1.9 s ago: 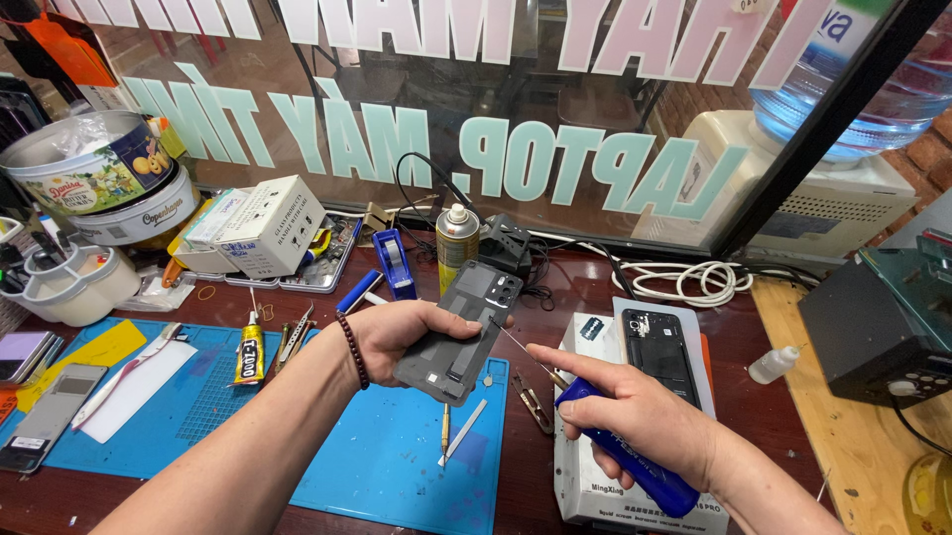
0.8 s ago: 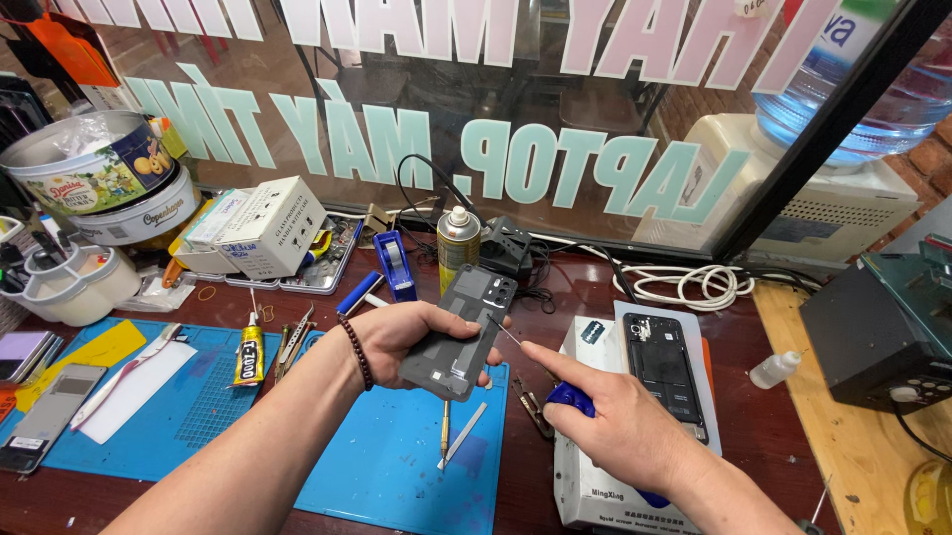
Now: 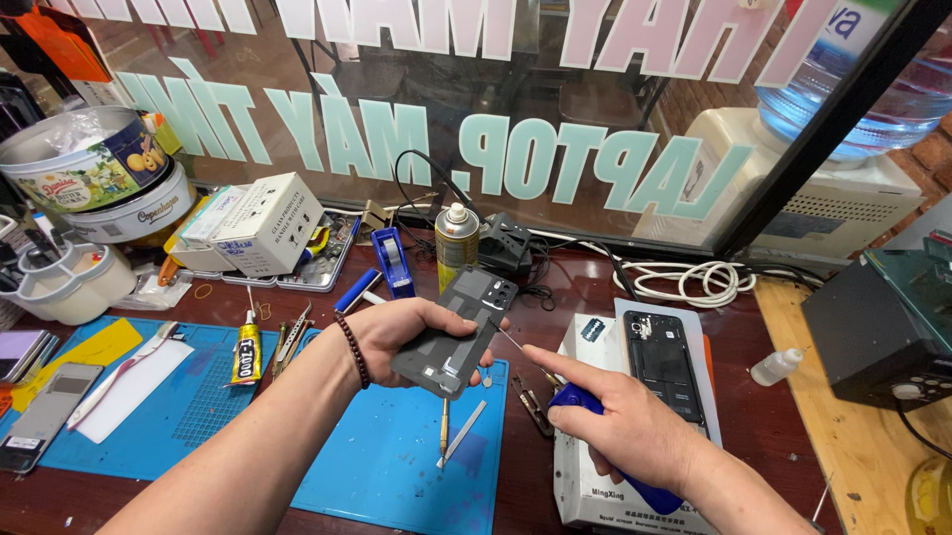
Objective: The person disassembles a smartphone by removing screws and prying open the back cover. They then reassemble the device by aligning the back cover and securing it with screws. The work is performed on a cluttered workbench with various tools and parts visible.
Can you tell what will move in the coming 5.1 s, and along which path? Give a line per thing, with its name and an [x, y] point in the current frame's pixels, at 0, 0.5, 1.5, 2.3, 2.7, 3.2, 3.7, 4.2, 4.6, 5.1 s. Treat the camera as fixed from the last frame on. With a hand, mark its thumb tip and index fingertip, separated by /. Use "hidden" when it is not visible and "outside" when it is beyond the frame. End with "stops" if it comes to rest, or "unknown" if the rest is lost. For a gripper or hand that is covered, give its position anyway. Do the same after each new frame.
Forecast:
dark phone back cover: [457, 331] [457, 335] [461, 337] [461, 342] [461, 347] [460, 339] [463, 338] [463, 338] [482, 351] [497, 278]
blue electric rotary tool with thin metal tip: [610, 443] [619, 433] [629, 431] [630, 428] [625, 426] [634, 407] [623, 426] [625, 426] [623, 349] [587, 336]
left hand: [469, 327]/[498, 327] [469, 331]/[500, 328] [471, 334]/[508, 334] [473, 343]/[509, 342] [474, 347]/[508, 348] [471, 339]/[504, 340] [475, 335]/[511, 334] [474, 334]/[510, 334] [483, 357]/[517, 368] [509, 290]/[547, 303]
right hand: [552, 415]/[524, 344] [557, 400]/[533, 331] [575, 395]/[547, 327] [575, 388]/[555, 326] [571, 386]/[550, 323] [581, 368]/[568, 310] [570, 391]/[544, 325] [574, 387]/[553, 324] [581, 300]/[571, 258] [562, 293]/[582, 266]

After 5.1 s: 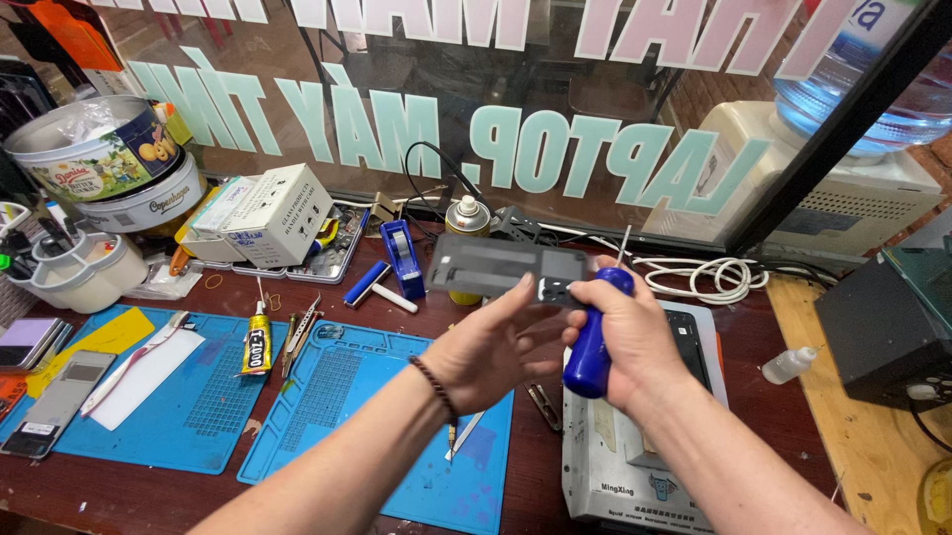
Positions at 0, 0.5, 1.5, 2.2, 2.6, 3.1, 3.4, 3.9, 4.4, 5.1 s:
dark phone back cover: [507, 272] [445, 242] [451, 245] [451, 239] [449, 245] [449, 247] [449, 248] [447, 251] [450, 249] [464, 245]
blue electric rotary tool with thin metal tip: [598, 331] [578, 424] [571, 433] [574, 435] [570, 437] [565, 441] [572, 437] [565, 437] [573, 433] [586, 390]
left hand: [520, 284]/[558, 298] [459, 225]/[483, 218] [452, 224]/[488, 221] [449, 223]/[485, 219] [445, 229]/[484, 226] [447, 231]/[485, 228] [445, 233]/[484, 230] [445, 223]/[478, 232] [445, 227]/[482, 232] [489, 232]/[498, 225]
right hand: [574, 288]/[594, 261] [527, 385]/[508, 315] [511, 384]/[507, 314] [516, 387]/[505, 319] [513, 382]/[507, 319] [509, 378]/[509, 317] [515, 386]/[506, 319] [506, 383]/[502, 315] [512, 383]/[505, 317] [538, 341]/[554, 292]

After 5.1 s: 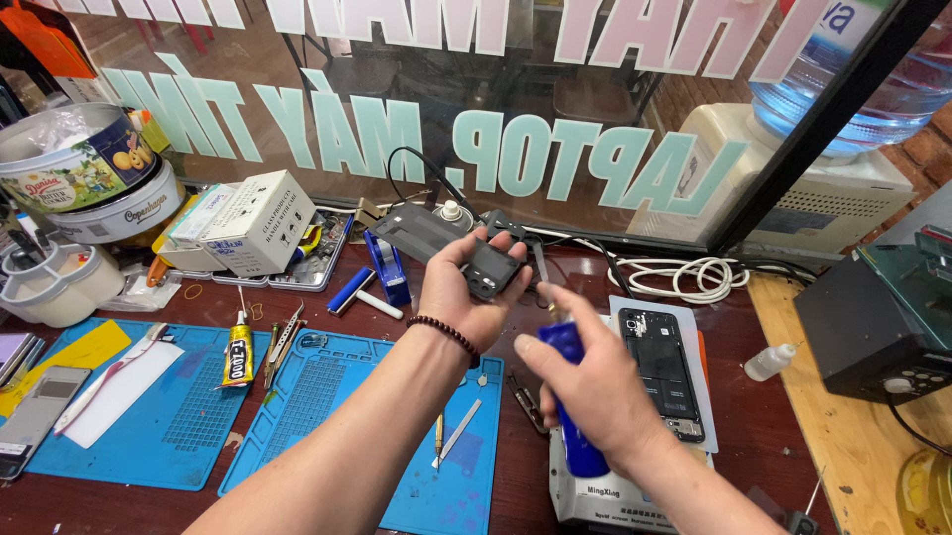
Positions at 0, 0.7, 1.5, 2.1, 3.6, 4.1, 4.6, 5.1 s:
dark phone back cover: [448, 250] [478, 236] [516, 221] [433, 230] [437, 243] stops
blue electric rotary tool with thin metal tip: [571, 394] [576, 347] [563, 346] [588, 366] [578, 423] [580, 427] [582, 427] [591, 418]
left hand: [473, 237]/[482, 230] [523, 254]/[523, 222] [547, 261]/[551, 228] [422, 202]/[475, 211] [416, 222]/[461, 223] [419, 223]/[465, 229] stops
right hand: [522, 346]/[537, 296] [535, 310]/[549, 283] [522, 300]/[540, 285] [544, 332]/[549, 305] [509, 365]/[505, 306] [512, 370]/[501, 314] [513, 369]/[502, 313] [525, 363]/[514, 311]

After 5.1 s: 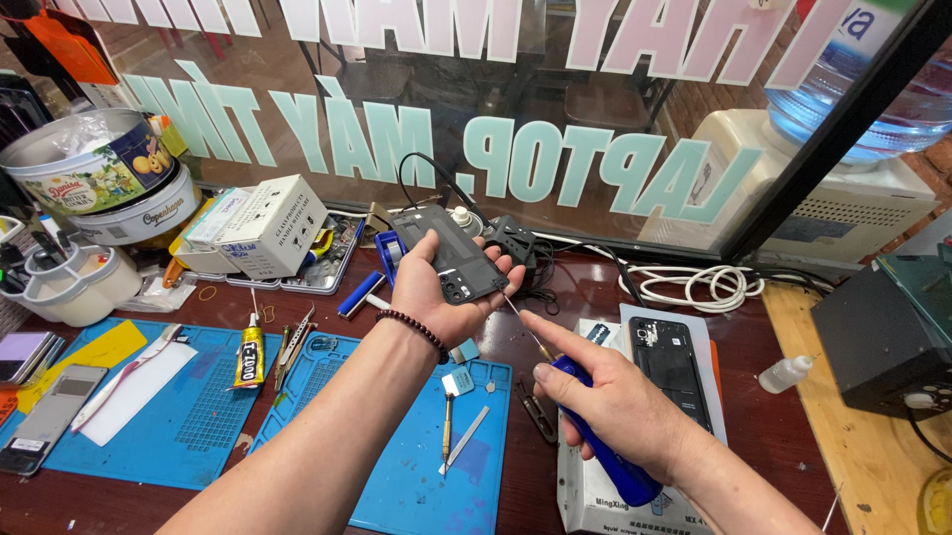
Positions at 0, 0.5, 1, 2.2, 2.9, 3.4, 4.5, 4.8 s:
dark phone back cover: [449, 253] [450, 261] [452, 262] [469, 269] [471, 275] [476, 283] [480, 282] [484, 282]
blue electric rotary tool with thin metal tip: [599, 428] [602, 431] [604, 432] [619, 440] [616, 432] [619, 426] stops
left hand: [430, 234]/[478, 239] [433, 240]/[479, 244] [438, 244]/[485, 250] [465, 243]/[504, 263] [468, 248]/[509, 273] [479, 255]/[516, 284] stops
right hand: [533, 370]/[522, 318] [536, 368]/[528, 315] [539, 365]/[529, 315] [547, 378]/[527, 326] [548, 375]/[524, 325] [549, 370]/[526, 317] [556, 374]/[523, 322] [554, 362]/[531, 315]

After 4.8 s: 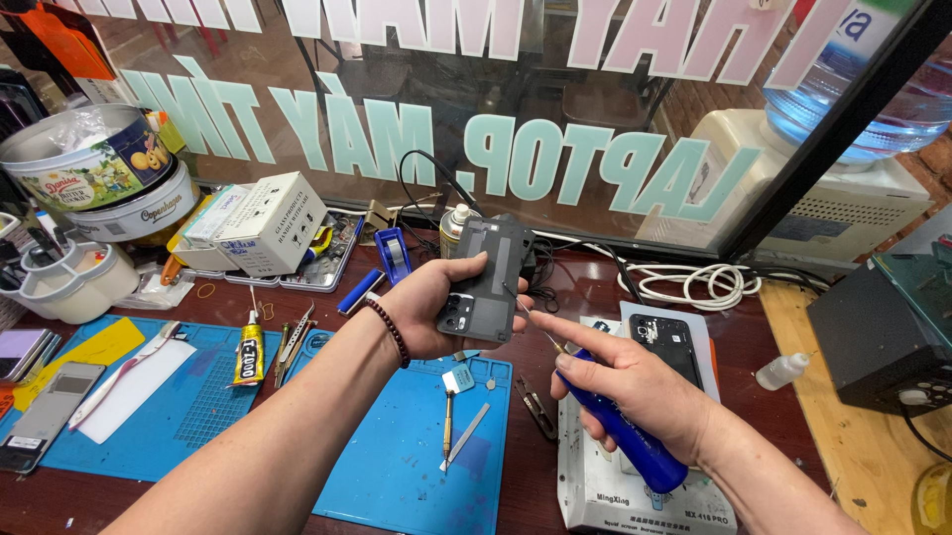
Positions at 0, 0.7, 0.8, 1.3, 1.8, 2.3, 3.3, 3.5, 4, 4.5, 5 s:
dark phone back cover: [485, 279] [485, 261] [487, 261] [494, 265] [499, 288] [507, 308] [404, 316] [365, 328] [373, 364] [440, 334] [542, 334]
blue electric rotary tool with thin metal tip: [620, 418] [628, 432] [618, 438] [612, 443] [634, 408] [613, 384] [547, 397] [508, 423] [423, 407] [361, 372] [361, 372]
left hand: [482, 253]/[520, 283] [448, 218]/[532, 251] [444, 220]/[531, 252] [458, 222]/[539, 255] [463, 239]/[534, 280] [477, 255]/[541, 314] [376, 278]/[427, 308] [337, 293]/[376, 324] [387, 364]/[386, 359] [414, 381]/[400, 321] [521, 369]/[524, 311]
right hand: [555, 359]/[532, 313] [554, 361]/[530, 306] [539, 370]/[520, 314] [532, 369]/[513, 319] [563, 334]/[548, 286] [551, 315]/[540, 271] [526, 353]/[546, 325] [497, 395]/[506, 393] [433, 397]/[451, 400] [500, 311]/[491, 315] [547, 378]/[541, 297]

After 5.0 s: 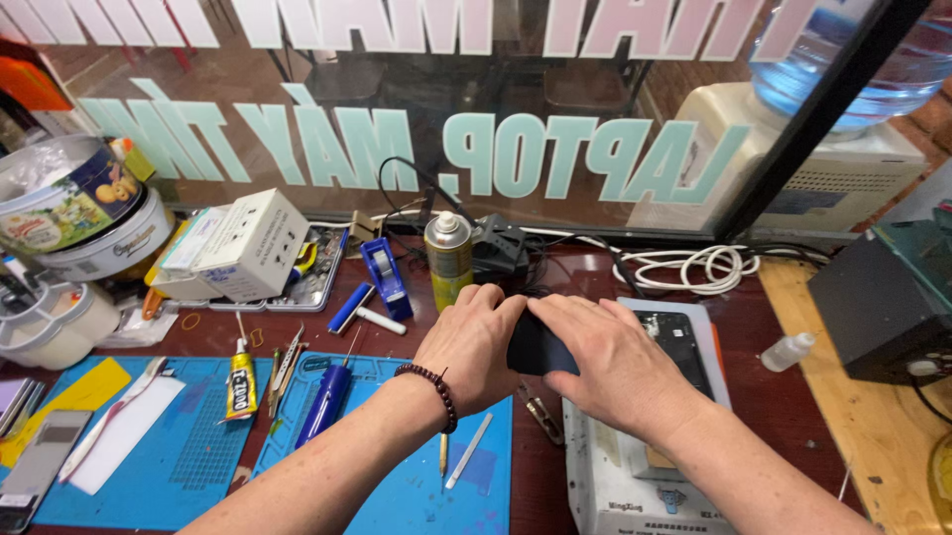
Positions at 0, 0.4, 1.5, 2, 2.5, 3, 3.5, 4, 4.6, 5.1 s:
dark phone back cover: [541, 339] [556, 335] [553, 282] [692, 256] [677, 349] [657, 358] [655, 361] [654, 365] [661, 380] [656, 376]
left hand: [523, 376]/[522, 316] [531, 370]/[529, 303] [470, 307]/[476, 228] [504, 315]/[502, 295] [604, 316]/[607, 303] [616, 310]/[622, 306] [614, 315]/[621, 307] [617, 313]/[619, 310] [623, 342]/[620, 308] [633, 394]/[611, 322]
right hand: [551, 383]/[537, 301] [581, 381]/[564, 292] [578, 334]/[593, 233] [662, 298]/[725, 265] [654, 380]/[718, 344] [621, 395]/[688, 361] [619, 400]/[676, 366] [617, 402]/[673, 368] [658, 374]/[653, 312] [659, 378]/[655, 319]

